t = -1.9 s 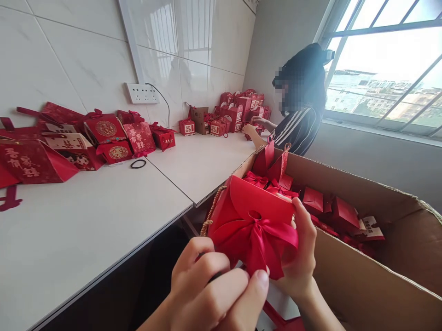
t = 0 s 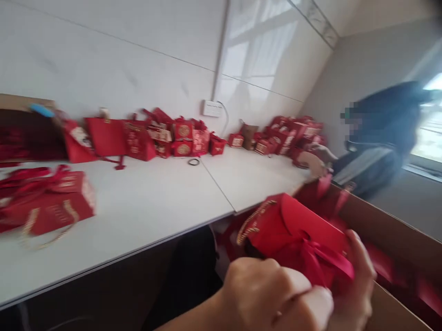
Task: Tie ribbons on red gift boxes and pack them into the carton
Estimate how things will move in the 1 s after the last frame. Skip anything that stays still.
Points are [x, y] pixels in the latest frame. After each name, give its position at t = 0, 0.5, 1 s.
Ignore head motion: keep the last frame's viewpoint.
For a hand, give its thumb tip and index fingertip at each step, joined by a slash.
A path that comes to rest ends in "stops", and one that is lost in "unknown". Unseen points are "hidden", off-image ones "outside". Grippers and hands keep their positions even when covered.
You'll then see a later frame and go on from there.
red gift box with ribbon bow and gold cord: [297, 244] [325, 252] [340, 254]
left hand: [309, 278]/[316, 280] [353, 295]/[365, 308] unknown
right hand: [308, 271]/[352, 238] [315, 277]/[386, 248] [338, 273]/[409, 251]

